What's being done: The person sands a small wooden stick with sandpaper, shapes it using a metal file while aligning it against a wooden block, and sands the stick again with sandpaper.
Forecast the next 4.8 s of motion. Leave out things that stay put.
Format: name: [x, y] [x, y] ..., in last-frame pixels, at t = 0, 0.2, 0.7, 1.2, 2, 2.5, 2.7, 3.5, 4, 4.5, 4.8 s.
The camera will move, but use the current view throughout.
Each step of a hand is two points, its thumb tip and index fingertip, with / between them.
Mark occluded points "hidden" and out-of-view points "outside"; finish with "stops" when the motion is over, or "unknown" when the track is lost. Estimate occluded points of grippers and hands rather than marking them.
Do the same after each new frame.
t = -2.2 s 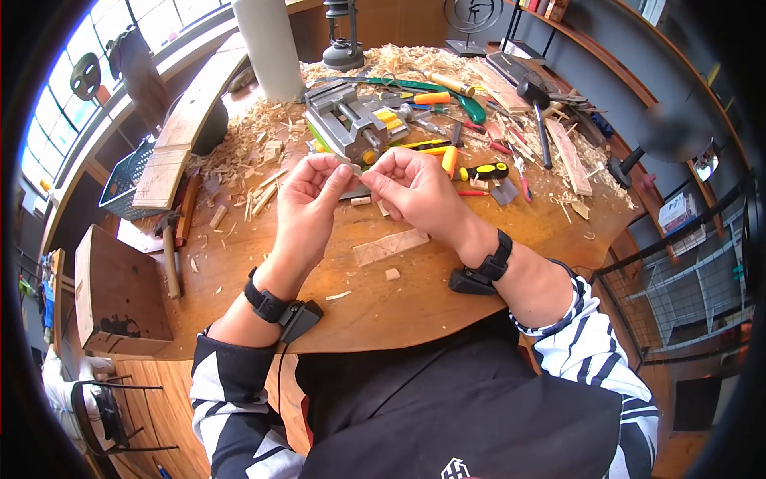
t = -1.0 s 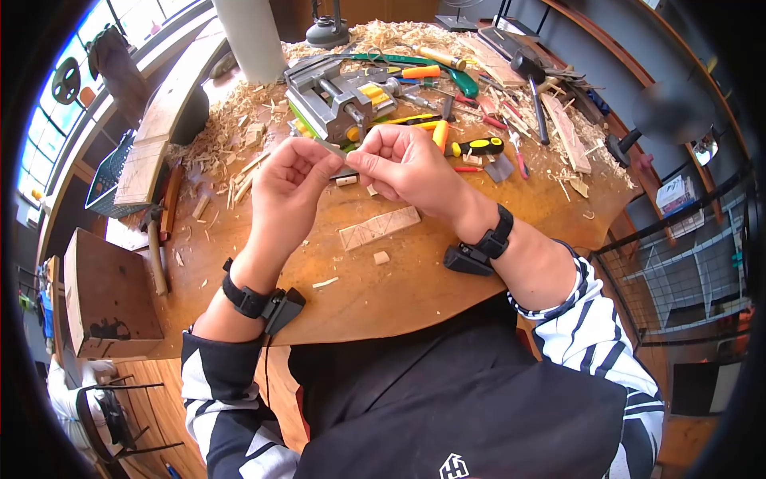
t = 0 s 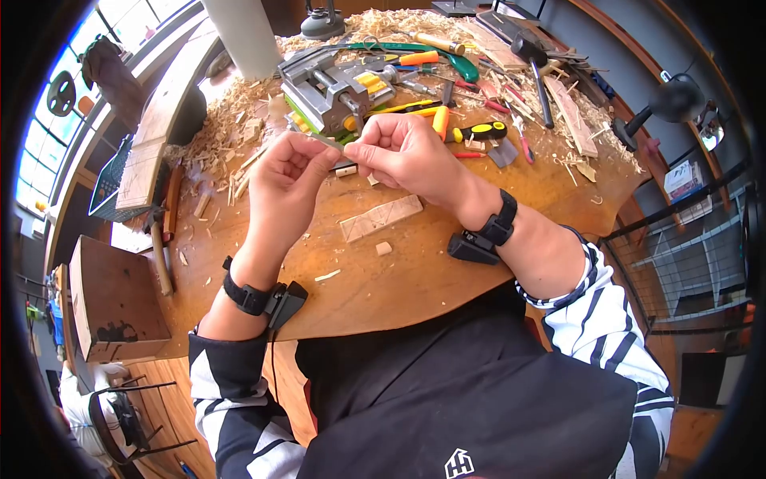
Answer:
right hand: [349, 149]/[360, 158] [349, 151]/[361, 160] [348, 150]/[372, 170] [346, 149]/[378, 169] stops

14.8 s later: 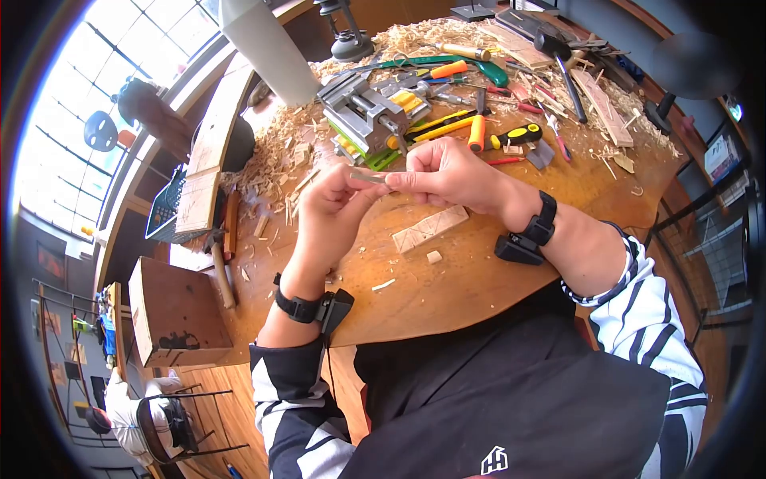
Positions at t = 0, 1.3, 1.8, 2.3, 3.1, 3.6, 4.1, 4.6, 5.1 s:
small thin wooden stick: [370, 174] [361, 167] [368, 166] [367, 174] [377, 159] [375, 166] [371, 173] [377, 164] [377, 163]
small flat metal file: [371, 178] [372, 172] [397, 153] [391, 157] [396, 144] [396, 149] [392, 151] [396, 145] [395, 136]
left hand: [375, 187]/[370, 189] [371, 181]/[365, 181] [371, 174]/[366, 175] [389, 179]/[387, 169] [339, 156]/[340, 150] [328, 153]/[336, 151] [377, 174]/[374, 162] [331, 157]/[336, 153] [336, 158]/[340, 174]
right hand: [389, 179]/[419, 190] [391, 172]/[419, 182] [395, 174]/[395, 175] [395, 177]/[395, 177] [396, 166]/[398, 167] [395, 172]/[399, 172] [395, 174]/[398, 171] [399, 170]/[401, 168] [398, 166]/[401, 165]

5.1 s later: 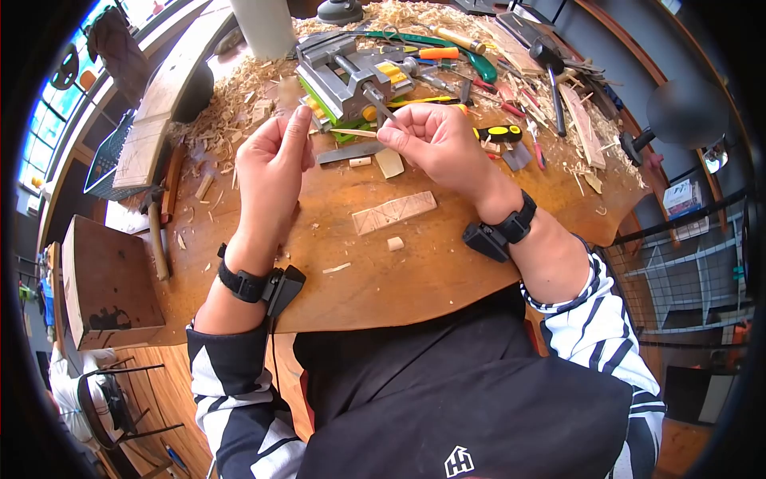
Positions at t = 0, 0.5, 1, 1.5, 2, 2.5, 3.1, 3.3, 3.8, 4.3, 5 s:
small thin wooden stick: [354, 132] [353, 128] [355, 129] [360, 131] [364, 137] [369, 146] [351, 131] [349, 129] [351, 125] [339, 123] [347, 125]
small flat metal file: [381, 107] [382, 105] [379, 106] [381, 111] [380, 111] [378, 121] [357, 120] [354, 124] [356, 127] stops
left hand: [308, 119]/[309, 138] [338, 140]/[333, 121] [319, 140]/[309, 117] [344, 133]/[349, 127] [347, 138]/[354, 136] [359, 151]/[367, 151] [339, 127]/[341, 124] [333, 126]/[334, 121] [335, 127]/[341, 125] stops

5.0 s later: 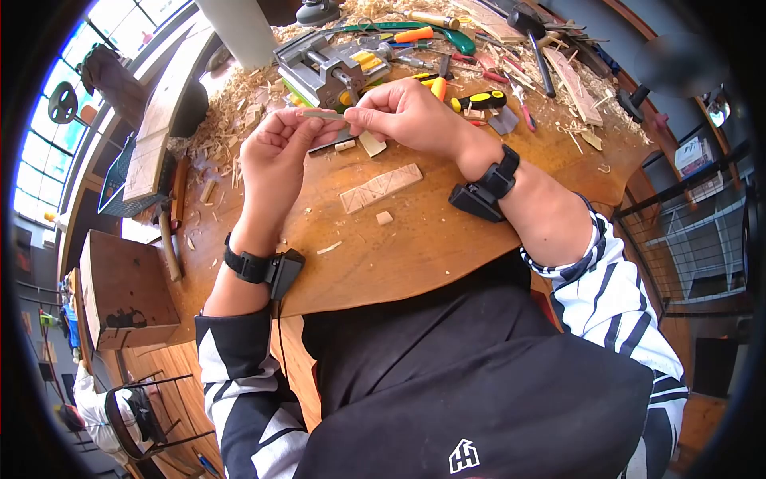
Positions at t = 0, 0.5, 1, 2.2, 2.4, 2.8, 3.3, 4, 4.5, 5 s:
small thin wooden stick: [320, 111] [312, 111] [301, 112] [314, 115] [310, 114] [304, 113] [305, 112] [293, 111] [314, 113] [311, 114]
left hand: [312, 119]/[317, 114] [307, 119]/[312, 114] [302, 118]/[307, 113] [308, 124]/[311, 121] [306, 122]/[309, 120] [301, 122]/[305, 115] [297, 119]/[301, 112] [294, 117]/[297, 109] [306, 123]/[311, 116] [302, 121]/[306, 113]

